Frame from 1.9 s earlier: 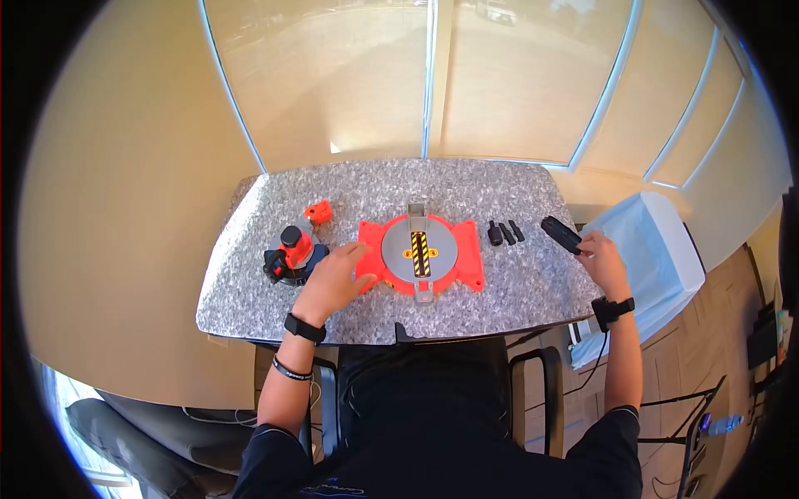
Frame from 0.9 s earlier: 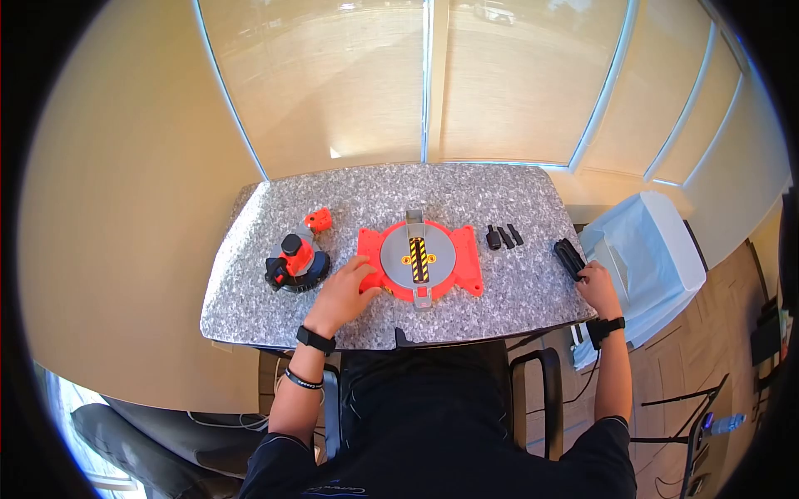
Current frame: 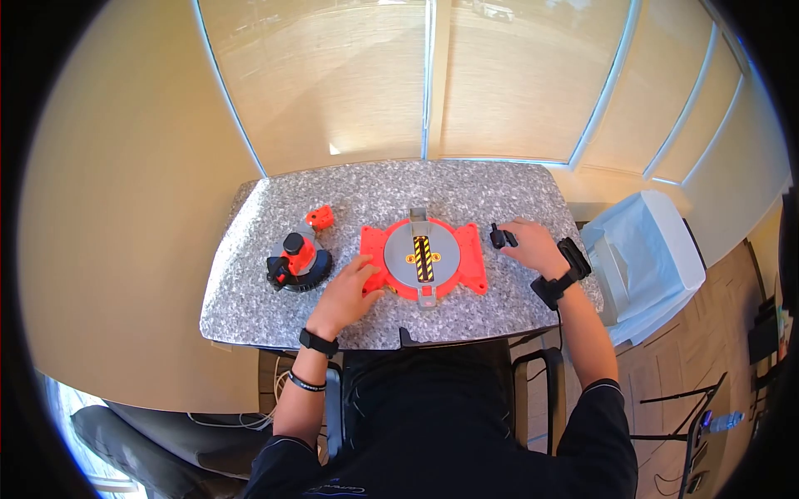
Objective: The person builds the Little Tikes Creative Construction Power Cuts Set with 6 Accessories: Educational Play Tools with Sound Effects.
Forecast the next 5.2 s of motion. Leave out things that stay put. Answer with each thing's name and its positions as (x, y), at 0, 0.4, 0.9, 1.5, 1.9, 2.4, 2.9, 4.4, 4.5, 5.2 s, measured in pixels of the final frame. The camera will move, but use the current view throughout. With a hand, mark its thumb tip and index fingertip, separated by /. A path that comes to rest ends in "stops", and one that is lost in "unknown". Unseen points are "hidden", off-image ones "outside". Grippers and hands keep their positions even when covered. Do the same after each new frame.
red toy saw base with gray turntable: (422, 257) (422, 257) (422, 257) (413, 251) (412, 250) (412, 251) (407, 247) hidden (403, 246) (403, 246)
black screw-in knob: (496, 237) (497, 238) (489, 235) (464, 281) (457, 303) (454, 306) (452, 299) stops
left hand: (379, 291)/(376, 267) (387, 288)/(385, 260) (395, 293)/(397, 256) (398, 290)/(391, 256) stops
right hand: (505, 247)/(502, 227) (500, 248)/(492, 231) (493, 248)/(482, 229) (465, 292)/(460, 272) (458, 311)/(452, 293) (454, 313)/(450, 296) (451, 305)/(448, 288) (443, 300)/(445, 280) (442, 299)/(446, 280) (444, 296)/(452, 282)

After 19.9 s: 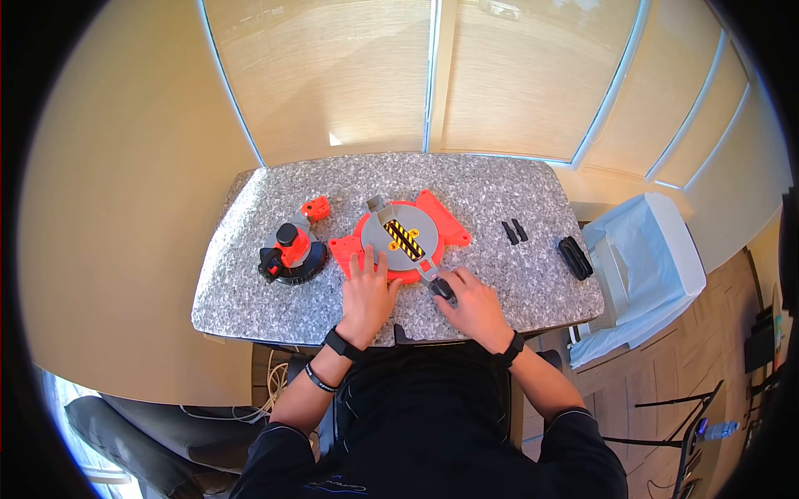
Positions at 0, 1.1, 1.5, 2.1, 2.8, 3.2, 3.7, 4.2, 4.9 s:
red toy saw base with gray turntable: hidden hidden (401, 240) (402, 240) (402, 240) (401, 241) (401, 241) (401, 241) (418, 251)
black screw-in knob: (442, 288) (442, 289) (444, 287) (442, 286) (442, 287) (442, 287) (443, 287) (440, 289) (429, 314)
right hand: (438, 296)/(442, 274) (438, 295)/(443, 271) (440, 292)/(444, 272) (441, 292)/(445, 272) (440, 292)/(445, 274) (441, 292)/(444, 276) (442, 291)/(446, 276) (453, 284)/(454, 268) (472, 275)/(471, 246)

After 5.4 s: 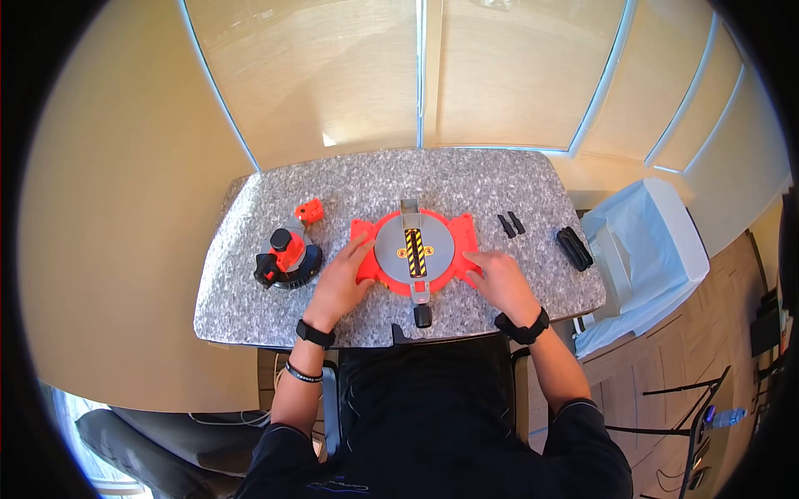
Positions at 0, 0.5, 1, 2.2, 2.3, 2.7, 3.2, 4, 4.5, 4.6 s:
small flat black fence piece: (516, 222) (516, 222) (516, 222) (515, 221) (514, 220) (513, 219) (502, 206) (447, 233) stops
left hand: (371, 279)/(373, 239) (372, 282)/(377, 249) (379, 281)/(390, 262) stops
right hand: (470, 270)/(466, 252) (470, 270)/(468, 253) (520, 222)/(522, 210) (517, 222)/(522, 215) (516, 223)/(522, 215) (516, 223)/(521, 216) (511, 211)/(511, 203) (465, 229)/(456, 225) stops

